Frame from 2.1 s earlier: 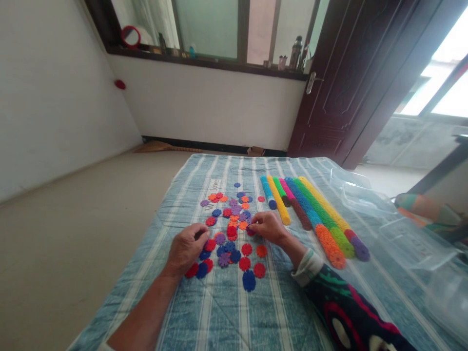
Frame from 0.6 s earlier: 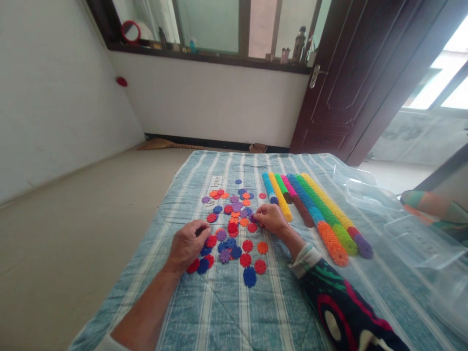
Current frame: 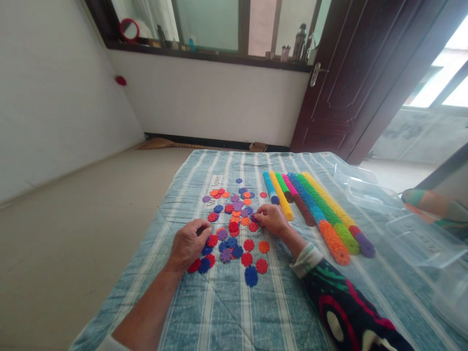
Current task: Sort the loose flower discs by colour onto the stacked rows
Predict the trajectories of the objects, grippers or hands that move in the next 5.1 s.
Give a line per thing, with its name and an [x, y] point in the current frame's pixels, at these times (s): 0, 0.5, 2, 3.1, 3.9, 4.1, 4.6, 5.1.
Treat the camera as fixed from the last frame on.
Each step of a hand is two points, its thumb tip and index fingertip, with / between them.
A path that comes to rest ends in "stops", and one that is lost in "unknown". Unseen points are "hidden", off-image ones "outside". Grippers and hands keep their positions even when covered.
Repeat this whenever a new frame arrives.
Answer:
purple flower disc: [254, 217] [253, 218] [255, 216] [289, 197] stops
red flower disc: [253, 226] [253, 226] [253, 226] [253, 226] [252, 226] [252, 226] [267, 218] [262, 228]
right hand: [255, 216]/[255, 219] [255, 217]/[255, 219] [254, 215]/[253, 218] [291, 198]/[289, 195] [251, 227]/[253, 225] [252, 228]/[251, 225] [268, 217]/[269, 220] [264, 225]/[263, 227]

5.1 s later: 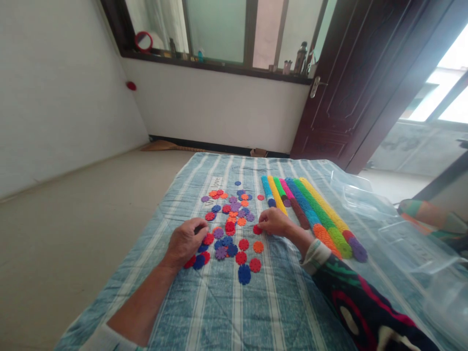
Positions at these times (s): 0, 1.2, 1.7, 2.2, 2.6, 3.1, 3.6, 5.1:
purple flower disc: [250, 217] [250, 217] [251, 218] [251, 217] [273, 200] [288, 201] stops
right hand: [260, 227]/[259, 229] [250, 219]/[252, 217] [251, 219]/[252, 217] [252, 220]/[253, 219] [271, 201]/[272, 202] [292, 202]/[290, 202] [289, 201]/[288, 201] [285, 197]/[285, 199]

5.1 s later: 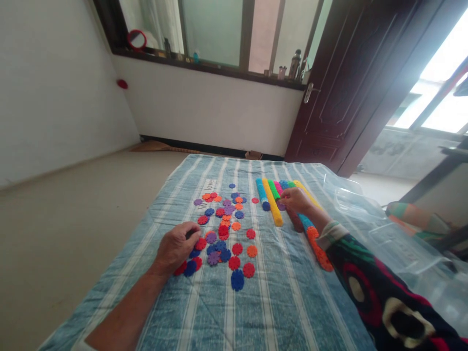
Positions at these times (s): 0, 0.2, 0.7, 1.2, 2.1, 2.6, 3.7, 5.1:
purple flower disc: [239, 214] [239, 214] [239, 214] [239, 214] [239, 214] [239, 214] [245, 218] [281, 205]
right hand: [279, 201]/[280, 203] [283, 205]/[283, 207] [284, 204]/[282, 204] [283, 209]/[283, 208] [275, 195]/[275, 197] [241, 215]/[242, 212] [248, 222]/[250, 219] [285, 205]/[282, 206]

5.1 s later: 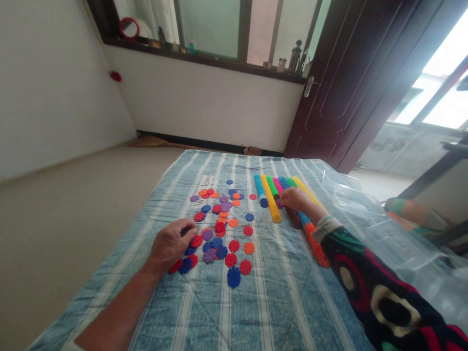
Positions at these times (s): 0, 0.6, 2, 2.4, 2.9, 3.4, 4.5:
purple flower disc: [210, 255] [210, 255] [280, 201] stops
right hand: [283, 202]/[280, 202] [236, 233]/[235, 233] [282, 204]/[280, 205] [279, 201]/[278, 201] [244, 226]/[242, 226] [209, 240]/[212, 238] [207, 237]/[213, 233]

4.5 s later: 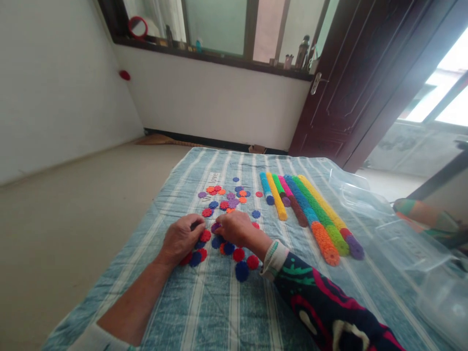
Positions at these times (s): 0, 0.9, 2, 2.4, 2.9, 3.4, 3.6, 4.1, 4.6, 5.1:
purple flower disc: [216, 228] [227, 216] [286, 199] stops
purple flower disc: hidden hidden hidden hidden hidden hidden [197, 235] [205, 227] [244, 248] [247, 245]
left hand: [204, 225]/[205, 228] [204, 225]/[205, 227] [204, 224]/[204, 224] [204, 224]/[205, 225] [203, 227]/[205, 230] [202, 232]/[204, 229] [201, 241]/[205, 229] [208, 227]/[204, 221] [244, 245]/[244, 242] [249, 245]/[247, 244]
right hand: [215, 231]/[220, 228] [228, 216]/[228, 216] [290, 200]/[287, 201] [289, 200]/[287, 203] [261, 242]/[264, 246] [257, 248]/[256, 255] [257, 248]/[255, 255] [254, 246]/[253, 253] [245, 251]/[241, 252] [248, 246]/[247, 254]

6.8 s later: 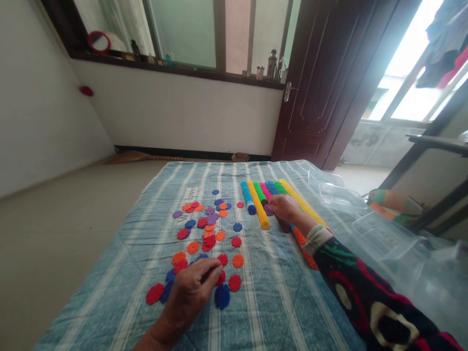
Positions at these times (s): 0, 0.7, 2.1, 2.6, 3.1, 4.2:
purple flower disc: [177, 214] [177, 214] [181, 216] [269, 207] [274, 209] [274, 210]
left hand: [221, 266]/[224, 271] [190, 251]/[192, 246] [180, 217]/[179, 217] [262, 210]/[266, 212] [266, 211]/[271, 214] [205, 223]/[204, 226]
right hand: [270, 208]/[269, 209] [237, 263]/[237, 270] [234, 264]/[233, 270] [236, 259]/[240, 269] [237, 258]/[235, 265] [240, 245]/[244, 255]

